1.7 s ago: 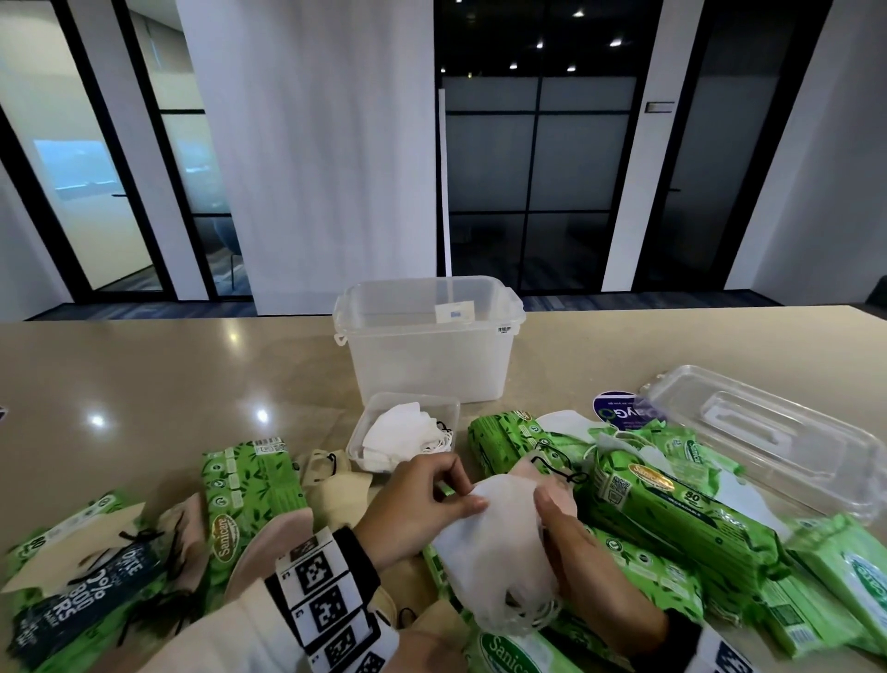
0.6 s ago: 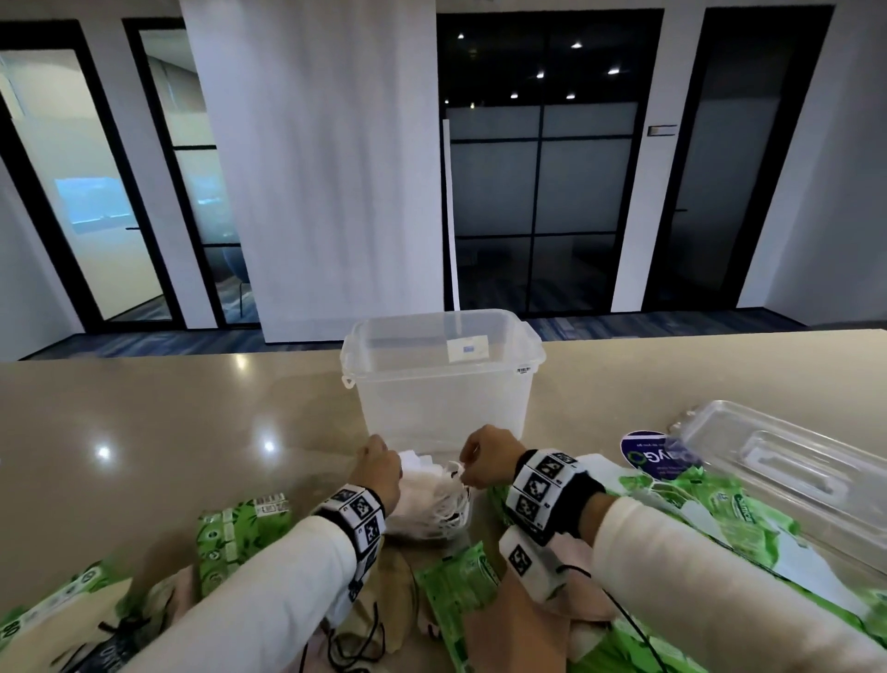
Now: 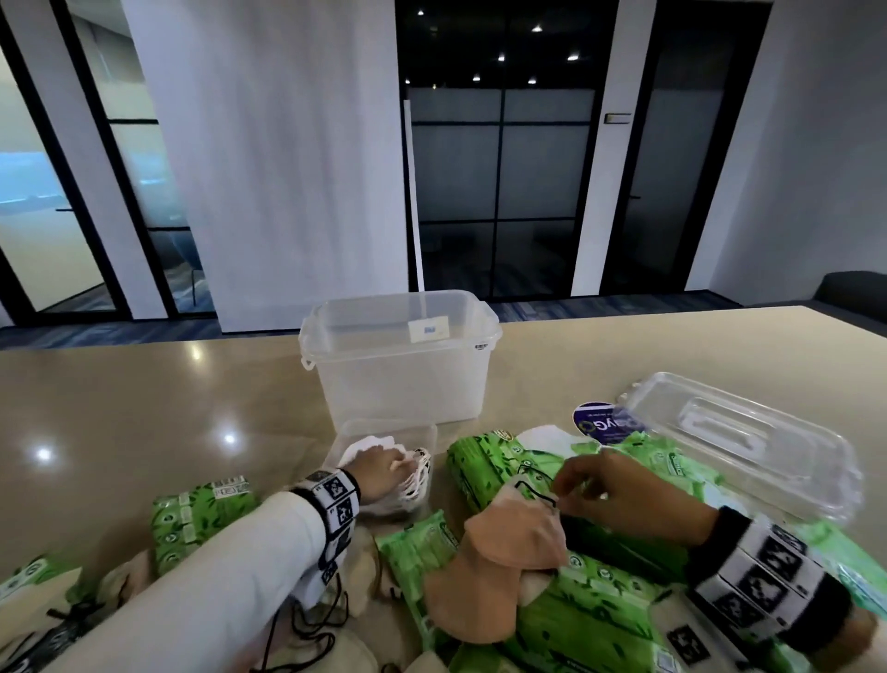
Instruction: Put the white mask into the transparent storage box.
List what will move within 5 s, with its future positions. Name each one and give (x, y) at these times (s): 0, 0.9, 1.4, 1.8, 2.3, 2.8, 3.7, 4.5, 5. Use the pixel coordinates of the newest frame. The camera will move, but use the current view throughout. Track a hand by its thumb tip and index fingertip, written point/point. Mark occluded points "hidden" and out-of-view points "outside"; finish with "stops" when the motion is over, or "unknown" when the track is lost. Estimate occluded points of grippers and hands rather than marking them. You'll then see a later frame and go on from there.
white mask: hidden (495, 523) (487, 604) (467, 578) (490, 521) (480, 531) (500, 553) (516, 559) (512, 576)
white mask: (640, 480) (640, 480) (640, 480) (640, 480) (640, 480) (640, 480) (594, 460) (540, 515) (517, 539)
pale pink mask with black loops: (517, 529) (482, 595) (501, 609) (444, 618) stops
dusty pink mask with black loops: (471, 594) (436, 607) (428, 638) (385, 601) stops
left hand: (425, 463)/(410, 463) (477, 539)/(473, 530) (482, 578)/(478, 569) (416, 508)/(418, 458) (474, 505)/(462, 502) (459, 522)/(474, 506) (484, 534)/(485, 517) (507, 536)/(501, 500) (511, 536)/(470, 479)
right hand: (557, 503)/(555, 501) (572, 633)/(551, 597) (526, 626)/(518, 608) (526, 631)/(506, 582) (554, 573)/(536, 528) (657, 468)/(649, 455) (605, 439)/(601, 442) (540, 489)/(540, 484) (512, 501)/(514, 499)

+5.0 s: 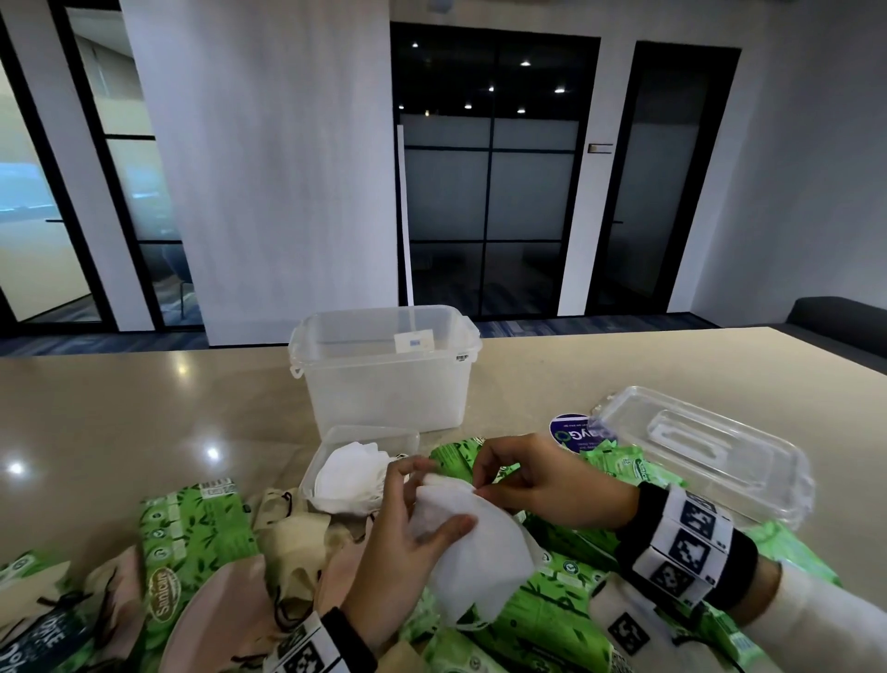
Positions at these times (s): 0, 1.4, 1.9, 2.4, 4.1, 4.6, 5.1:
white mask: (474, 555) (476, 562) (473, 558) (470, 551) (492, 577) (492, 576) (484, 572)
white mask: (478, 520) (473, 544) (468, 541) (471, 548) hidden hidden hidden
white mask: (687, 511) (687, 511) (687, 511) (687, 511) (687, 511) (662, 506) (636, 445)
left hand: (474, 519)/(439, 470) (465, 523)/(462, 510) (458, 521)/(456, 508) (451, 513)/(448, 483) (463, 550)/(476, 530) (472, 550)/(476, 529) (465, 546)/(468, 527)
right hand: (476, 488)/(478, 487) (474, 505)/(481, 507) (468, 497)/(473, 507) (473, 520)/(473, 513) (668, 525)/(691, 528) (647, 506)/(662, 506) (633, 425)/(622, 420)

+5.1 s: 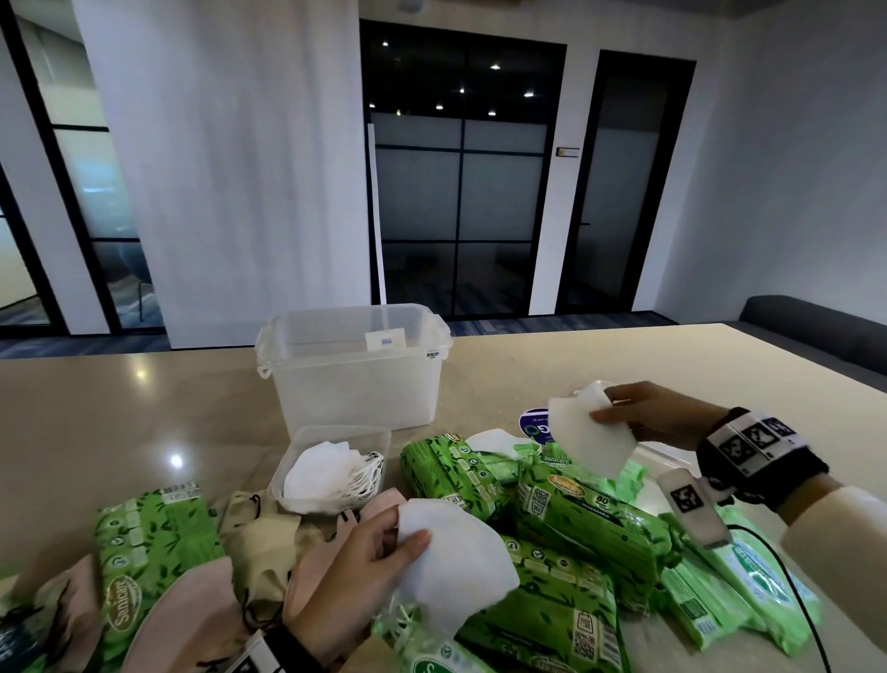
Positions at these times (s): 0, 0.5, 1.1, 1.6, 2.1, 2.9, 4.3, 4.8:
white mask: (455, 561) (462, 561) (441, 591) (406, 559) (421, 544) (405, 542) (370, 523) (381, 547)
white mask: (592, 430) (458, 493) (453, 525) (451, 523) (424, 490) (401, 531) hidden hidden
white mask: (496, 443) (496, 443) (496, 443) (496, 443) (496, 443) (496, 443) (494, 428) (444, 403)
left hand: (436, 536)/(439, 519) (438, 536)/(445, 521) (426, 557)/(427, 560) (382, 527)/(389, 514) (384, 523)/(389, 488) (392, 510)/(367, 477) (354, 505)/(358, 490) (367, 518)/(378, 503)
right hand: (595, 416)/(586, 411) (472, 507)/(488, 497) (452, 536)/(461, 530) (469, 511)/(486, 532) (458, 534)/(456, 529) (441, 533)/(438, 535) (491, 448)/(512, 443) (459, 422)/(449, 403)

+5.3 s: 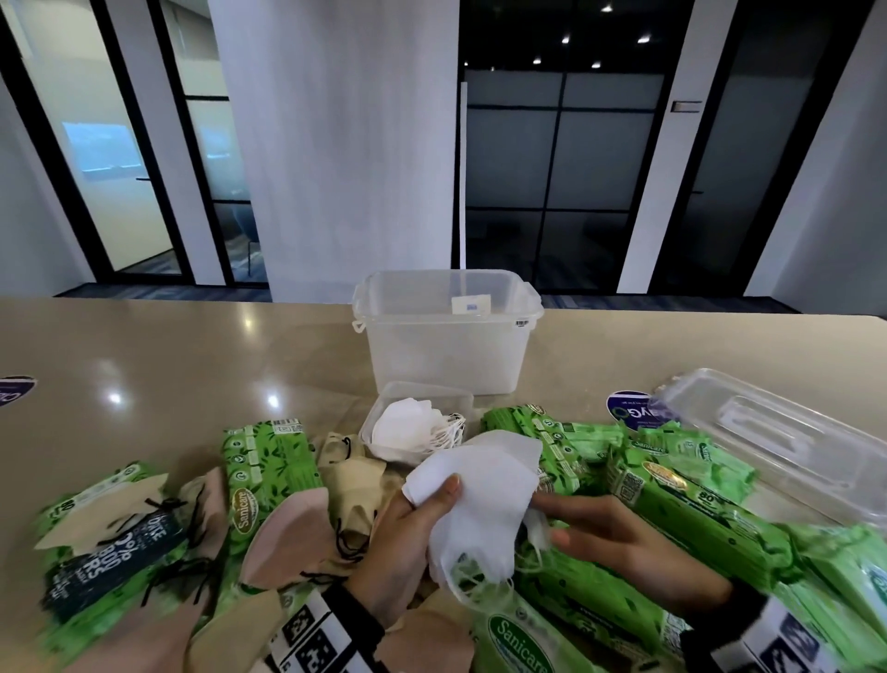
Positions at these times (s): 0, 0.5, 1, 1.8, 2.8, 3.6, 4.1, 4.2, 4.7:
white mask: (471, 506) (492, 530) (492, 527) (473, 507) (420, 391) (412, 425) (421, 425) stops
white mask: (510, 465) (534, 514) (501, 513) (479, 500) hidden hidden hidden hidden hidden
left hand: (458, 481)/(468, 458) (481, 501)/(489, 487) (483, 506)/(492, 492) (468, 490)/(464, 467) (393, 392)/(411, 351) (393, 418)/(403, 404) (399, 469)/(407, 420) (400, 464)/(405, 423) (401, 446)/(411, 422)
right hand: (546, 540)/(520, 503) (552, 496)/(549, 487) (527, 489)/(521, 488) (512, 486)/(500, 478) (444, 393)/(455, 384) (434, 425)/(434, 415) (452, 464)/(459, 457) (456, 471)/(460, 462) (430, 442)/(428, 429)

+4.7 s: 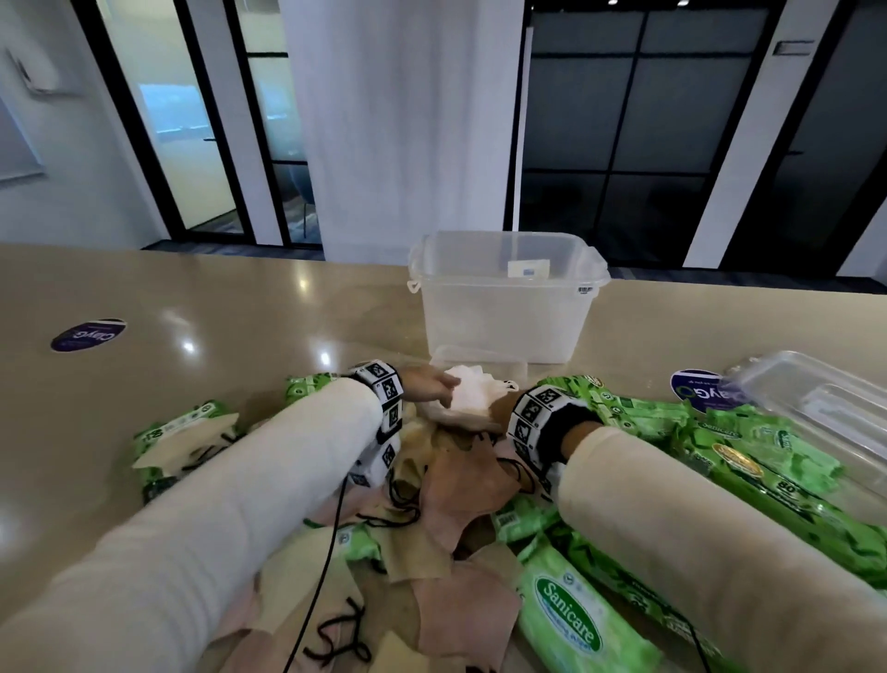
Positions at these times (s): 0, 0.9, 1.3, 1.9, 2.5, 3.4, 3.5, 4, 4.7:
white mask: hidden hidden hidden hidden (259, 391) (453, 419) (458, 418) (473, 393) (491, 385)
left hand: (449, 408)/(459, 385) (374, 547)/(371, 499) (341, 463)/(346, 442) (259, 435)/(246, 428) (249, 364)/(247, 362) (418, 392)/(436, 385) (406, 408)/(437, 409) (460, 392)/(476, 379) (462, 380)/(482, 362)
right hand: (483, 405)/(480, 393) (528, 437)/(512, 403) (509, 444)/(499, 399) (531, 474)/(506, 429) (557, 481)/(518, 438) (457, 413)/(456, 409) (472, 405)/(477, 397) (488, 381)/(500, 364) (522, 370)/(525, 380)

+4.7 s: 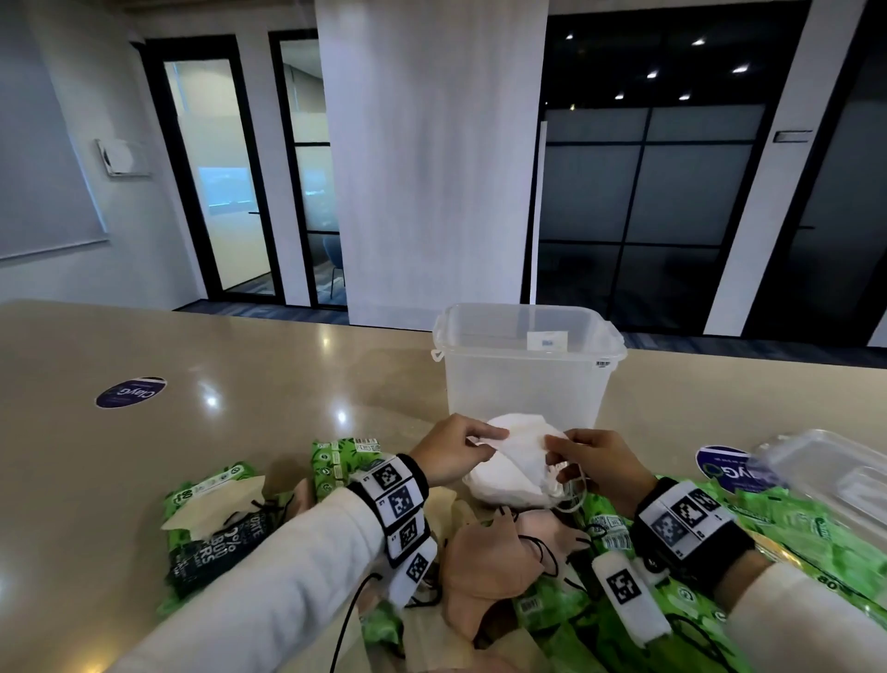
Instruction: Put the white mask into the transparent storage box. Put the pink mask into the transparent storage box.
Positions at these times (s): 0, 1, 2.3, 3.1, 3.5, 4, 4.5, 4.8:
white mask: (516, 455) (511, 461) (505, 471) stops
pink mask with black loops: (379, 562) (379, 562) (379, 562) (379, 562) (374, 566) (405, 590) (408, 593) (414, 621)
left hand: (487, 449)/(507, 432) (496, 510)/(492, 467) (322, 658)/(321, 597) (341, 642)/(353, 594) (368, 628)/(359, 585) (395, 620)/(394, 586) (403, 618)/(400, 592) (405, 605)/(397, 566)
right hand: (546, 441)/(549, 452) (526, 453)/(521, 444) (576, 669)/(558, 623) outside (533, 669)/(501, 656) (549, 637)/(543, 628) outside/(527, 660) (540, 646)/(524, 609)

